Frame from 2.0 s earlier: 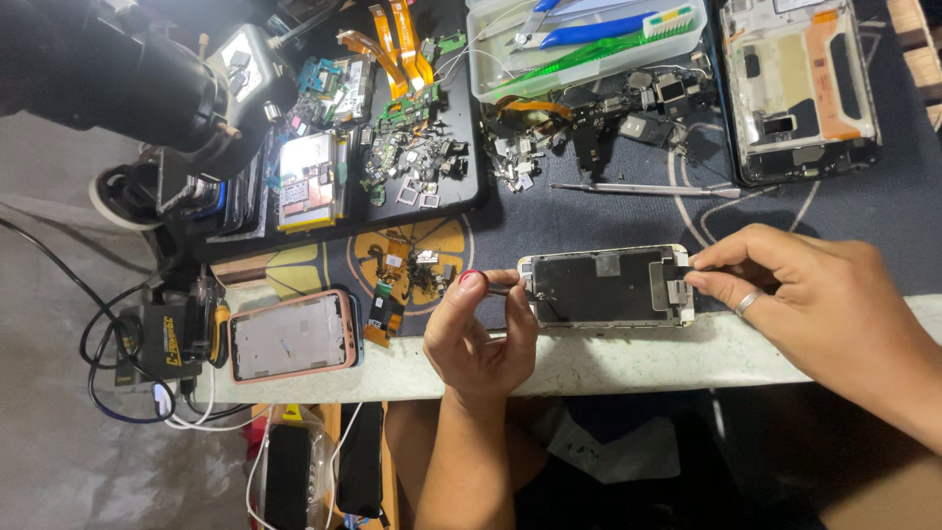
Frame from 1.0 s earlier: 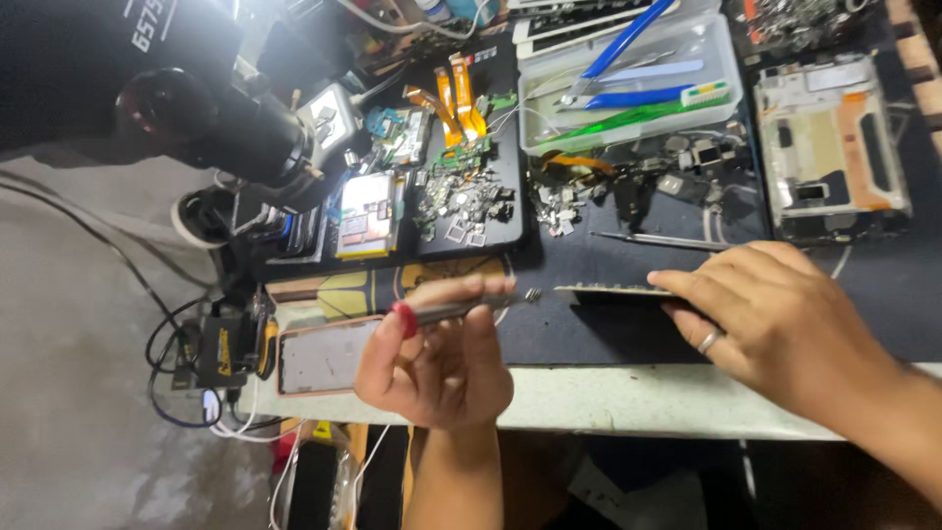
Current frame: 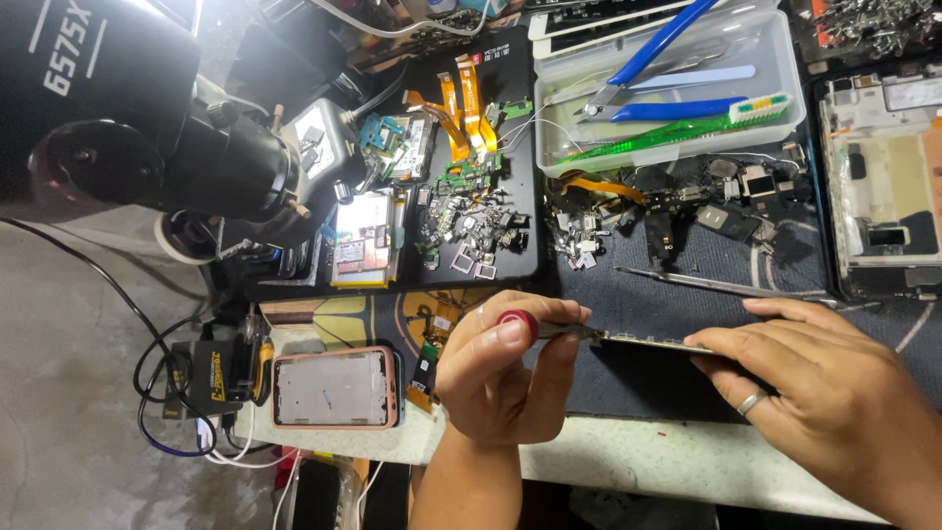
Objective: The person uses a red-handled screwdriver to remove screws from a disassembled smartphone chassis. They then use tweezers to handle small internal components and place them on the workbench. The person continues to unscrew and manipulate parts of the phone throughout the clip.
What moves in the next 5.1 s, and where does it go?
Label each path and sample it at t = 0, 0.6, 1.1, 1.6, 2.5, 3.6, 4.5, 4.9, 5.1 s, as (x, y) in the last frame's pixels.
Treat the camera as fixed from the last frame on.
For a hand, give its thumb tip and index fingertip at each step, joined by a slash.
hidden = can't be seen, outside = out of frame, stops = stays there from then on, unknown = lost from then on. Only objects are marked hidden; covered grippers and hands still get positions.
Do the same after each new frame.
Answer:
red-capped precision screwdriver: (552, 328) (558, 331) (572, 314) (584, 309) stops
left hand: (568, 329)/(516, 318) (573, 332)/(522, 320) (593, 319)/(551, 295) (587, 319)/(572, 288) (607, 318)/(563, 288) (600, 329)/(567, 294) (596, 329)/(563, 294) (603, 324)/(562, 286) (594, 325)/(555, 283)

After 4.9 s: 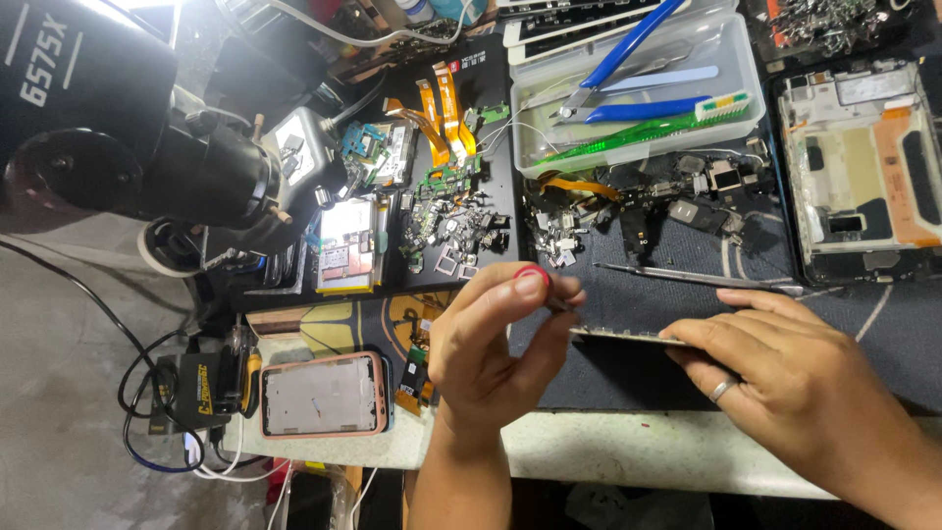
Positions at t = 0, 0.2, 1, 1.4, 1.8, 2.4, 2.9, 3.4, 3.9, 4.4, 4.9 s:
red-capped precision screwdriver: (552, 299) (555, 301) (539, 287) (596, 308) (603, 312) (623, 316) (531, 312) (570, 325) stops
white-edged phone screen assembly: (646, 339) (645, 337) (644, 331) (655, 332) (654, 333) (653, 337) (639, 337) (628, 343) stops
left hand: (577, 314)/(531, 276) (568, 316)/(526, 274) (546, 291)/(463, 241) (618, 331)/(546, 277) (620, 333)/(548, 287) (648, 338)/(593, 288) (548, 325)/(459, 293) (594, 329)/(538, 315) (601, 329)/(547, 316) stops
right hand: (689, 371)/(678, 332) (688, 368)/(679, 330) (706, 368)/(671, 339) (677, 374)/(666, 344) (675, 368)/(669, 339) (678, 364)/(670, 327) (682, 367)/(673, 329) (672, 380)/(656, 337) stops

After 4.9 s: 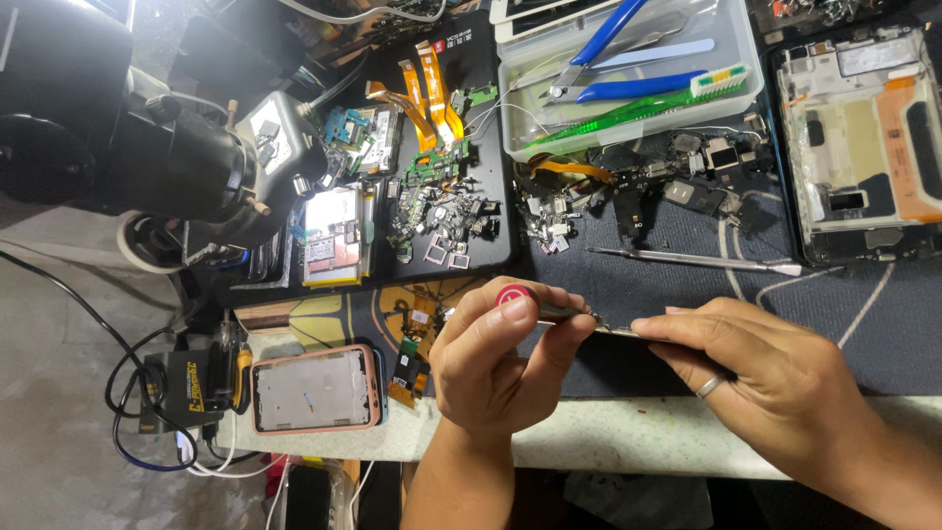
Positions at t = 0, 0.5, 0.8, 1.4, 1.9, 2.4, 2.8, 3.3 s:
red-capped precision screwdriver: (553, 312) (575, 306) (575, 303) (608, 314) (596, 313) (606, 319) (594, 306) (582, 313)
left hand: (590, 313)/(523, 300) (580, 319)/(544, 277) (580, 317)/(543, 278) (608, 320)/(583, 300) (605, 317)/(577, 284) (610, 315)/(589, 301) (622, 312)/(579, 281) (589, 321)/(558, 279)

